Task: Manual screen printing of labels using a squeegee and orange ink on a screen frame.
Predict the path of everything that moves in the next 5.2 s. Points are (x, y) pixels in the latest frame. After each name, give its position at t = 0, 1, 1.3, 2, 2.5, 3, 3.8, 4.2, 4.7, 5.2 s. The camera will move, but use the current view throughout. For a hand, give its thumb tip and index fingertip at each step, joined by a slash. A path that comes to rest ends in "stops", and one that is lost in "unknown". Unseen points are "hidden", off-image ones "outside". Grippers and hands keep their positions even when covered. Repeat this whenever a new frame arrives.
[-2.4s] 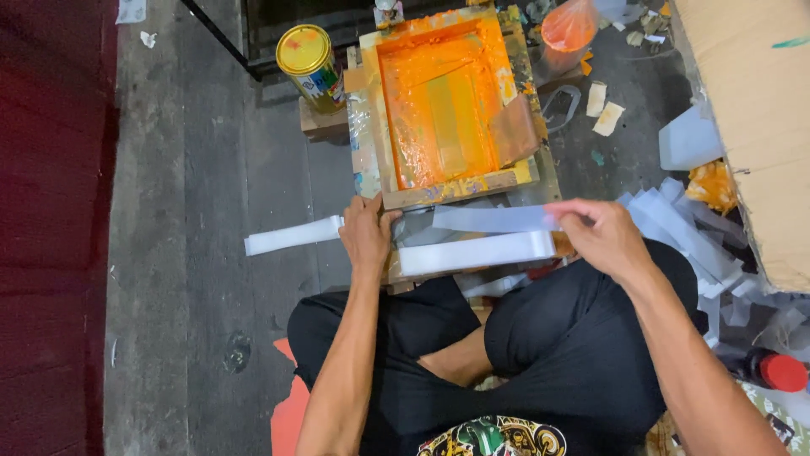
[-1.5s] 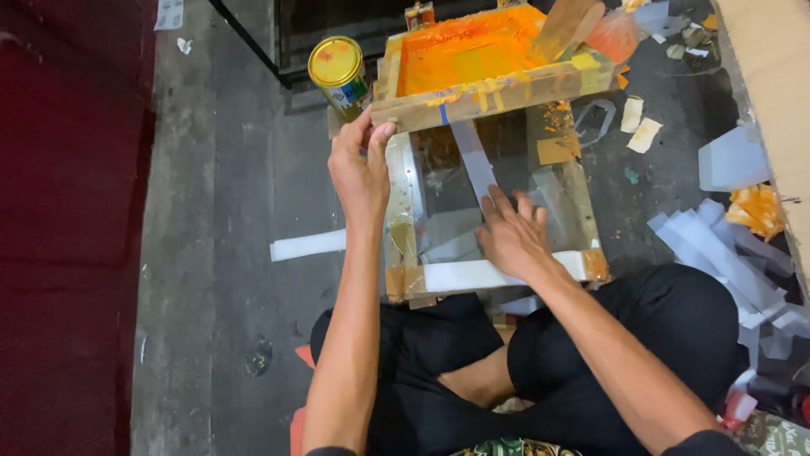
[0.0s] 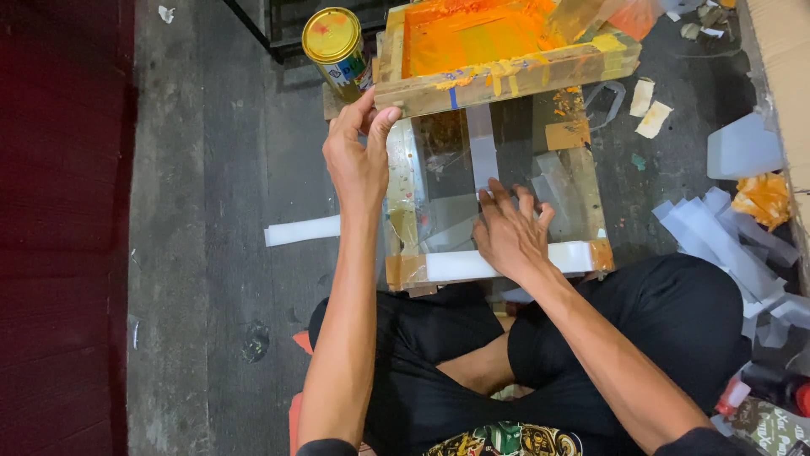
wooden screen printing frame with orange ink: (494, 51) (469, 99) stops
thick stack of white label strips: (508, 262) (508, 262) (493, 247) (509, 268) (504, 272) (508, 259) (501, 258) (494, 247) (498, 239) (497, 247)
left hand: (399, 106)/(378, 84) (418, 203)/(404, 186) (476, 262)/(467, 217) (481, 280)/(481, 245) (474, 280)/(477, 252) (473, 277)/(477, 244) (450, 263)/(464, 231) (450, 257)/(448, 243) (481, 261)/(461, 223) (467, 268)/(455, 233)
right hand: (482, 223)/(484, 195) (500, 274)/(498, 234) (510, 265)/(501, 228) (503, 282)/(506, 252) (504, 281)/(505, 257) (511, 263)/(502, 241) (525, 266)/(505, 239) (521, 256)/(515, 241) (525, 262)/(511, 222) (527, 258)/(522, 231)

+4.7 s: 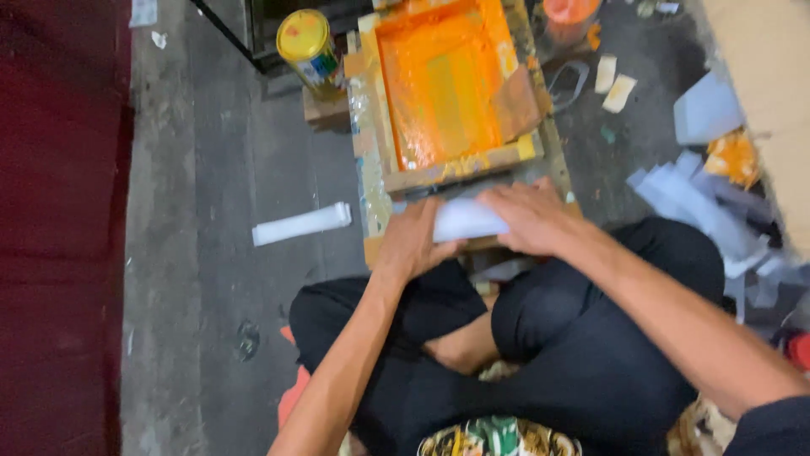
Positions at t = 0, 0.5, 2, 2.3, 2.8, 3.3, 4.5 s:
wooden squeegee: (516, 104) (516, 104) (439, 109) (449, 156) (455, 171) (451, 169) (450, 164)
thick stack of white label strips: (472, 219) (472, 228) (477, 237) stops
left hand: (458, 242)/(439, 209) (447, 252)/(434, 220) (416, 122)/(428, 101) (426, 172)/(437, 146) (434, 185)/(439, 169) (428, 180)/(435, 164) (424, 175)/(434, 161)
right hand: (502, 243)/(486, 206) (502, 239)/(497, 214) (454, 111)/(445, 97) (468, 158)/(458, 144) (469, 176)/(468, 162) (467, 172)/(459, 158) (472, 163)/(461, 154)

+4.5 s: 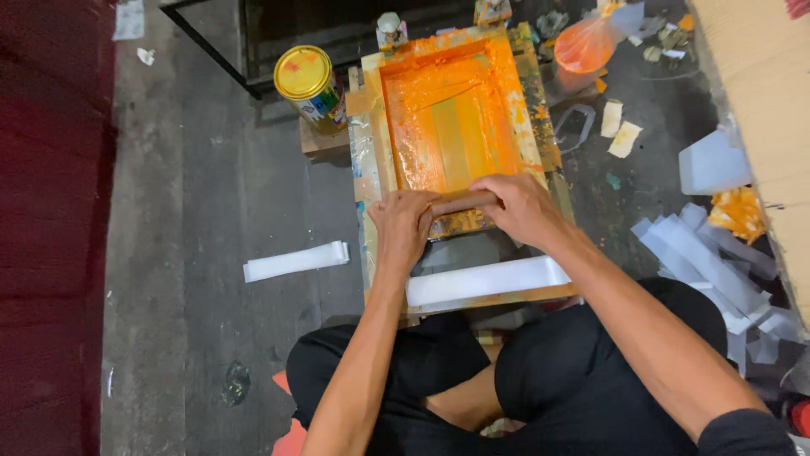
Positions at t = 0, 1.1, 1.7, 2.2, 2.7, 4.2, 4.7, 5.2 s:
wooden squeegee: (461, 203) (462, 202) (444, 117) (463, 200) (461, 210) (452, 160) (461, 211) (460, 215)
left hand: (431, 211)/(443, 197) (431, 213)/(436, 204) (420, 127)/(420, 115) (436, 213)/(443, 201) (442, 224)/(440, 217) (423, 171)/(430, 156) (431, 225)/(439, 211) (434, 226)/(440, 217)
right hand: (485, 203)/(473, 194) (476, 212)/(477, 194) (464, 125)/(463, 108) (479, 207)/(480, 190) (483, 217)/(480, 205) (479, 166)/(465, 148) (488, 218)/(478, 205) (480, 219)/(477, 203)

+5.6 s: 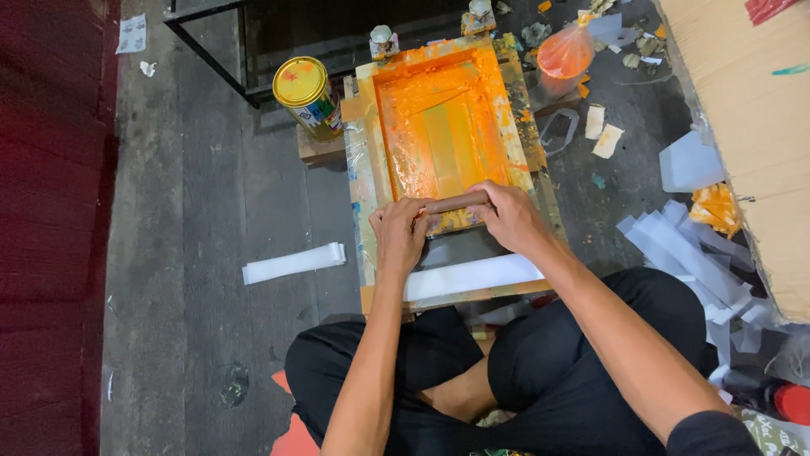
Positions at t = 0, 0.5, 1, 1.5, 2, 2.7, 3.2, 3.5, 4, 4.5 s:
wooden squeegee: (453, 203) (442, 141) (443, 139) (457, 205) (460, 207) (457, 194) (439, 117) (450, 162) (457, 211) (458, 215)
left hand: (433, 218)/(438, 205) (417, 153)/(426, 142) (415, 146)/(424, 137) (432, 217)/(440, 204) (434, 221)/(440, 210) (428, 203)/(433, 197) (413, 127)/(415, 112) (421, 171)/(426, 163) (432, 224)/(439, 211) (434, 228)/(439, 220)
right hand: (471, 206)/(470, 192) (464, 148)/(458, 131) (469, 143)/(458, 126) (485, 206)/(474, 196) (482, 214)/(478, 200) (477, 196)/(473, 185) (459, 121)/(452, 106) (473, 163)/(461, 150) (486, 215)/(478, 203) (478, 221)/(478, 212)

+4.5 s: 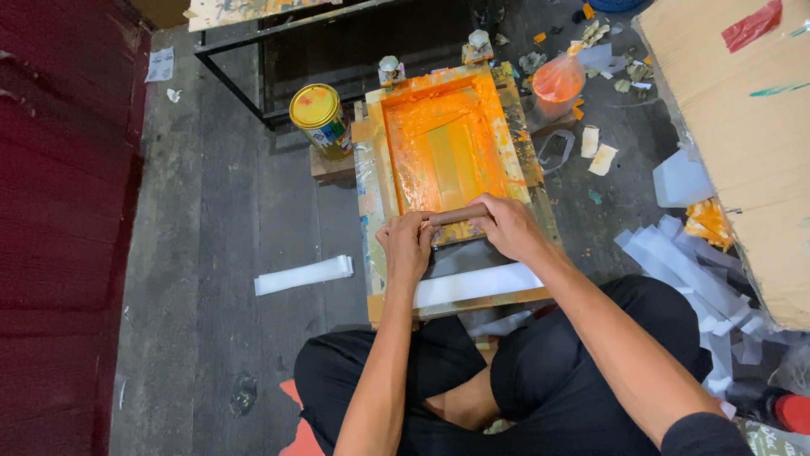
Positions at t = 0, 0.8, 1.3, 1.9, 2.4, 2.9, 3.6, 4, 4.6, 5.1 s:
wooden squeegee: (456, 215) (442, 154) (447, 154) (456, 211) (457, 215) (453, 197) (446, 156) (455, 208) (456, 215) (449, 194)
left hand: (433, 228)/(438, 220) (419, 162)/(424, 152) (419, 163)/(428, 149) (432, 225)/(439, 214) (436, 229)/(439, 220) (427, 206)/(432, 197) (418, 166)/(425, 150) (428, 219)/(437, 208) (433, 228)/(436, 220) (426, 206)/(429, 199)
right hand: (473, 220)/(473, 212) (461, 158)/(456, 145) (472, 159)/(460, 144) (485, 215)/(475, 204) (476, 218)/(474, 210) (477, 195)/(467, 184) (465, 156)/(456, 147) (477, 213)/(473, 200) (476, 219)/(472, 211) (475, 195)/(466, 188)

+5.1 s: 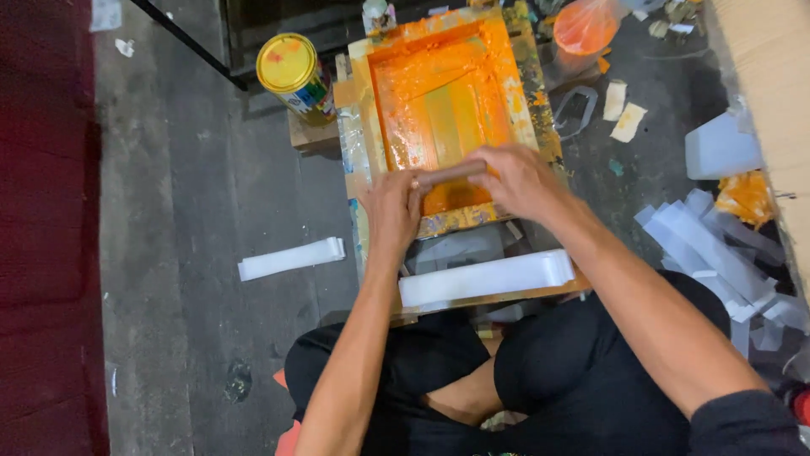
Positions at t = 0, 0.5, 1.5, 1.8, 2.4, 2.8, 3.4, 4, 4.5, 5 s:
wooden squeegee: (449, 174) (438, 106) (460, 199) (460, 201) (444, 127) (441, 103) (459, 194) (459, 202) (452, 173) (440, 100)
left hand: (422, 187)/(426, 179) (411, 117)/(415, 100) (431, 213)/(436, 203) (432, 213)/(438, 204) (415, 138)/(421, 130) (412, 114)/(415, 97) (432, 208)/(438, 197) (430, 213)/(437, 207) (420, 182)/(429, 177) (414, 113)/(413, 91)
right hand: (481, 176)/(470, 168) (467, 111)/(454, 91) (485, 207)/(484, 200) (484, 209)/(482, 204) (470, 129)/(460, 113) (472, 104)/(455, 87) (488, 198)/(481, 186) (485, 207)/(481, 203) (490, 169)/(473, 155) (470, 104)/(454, 84)

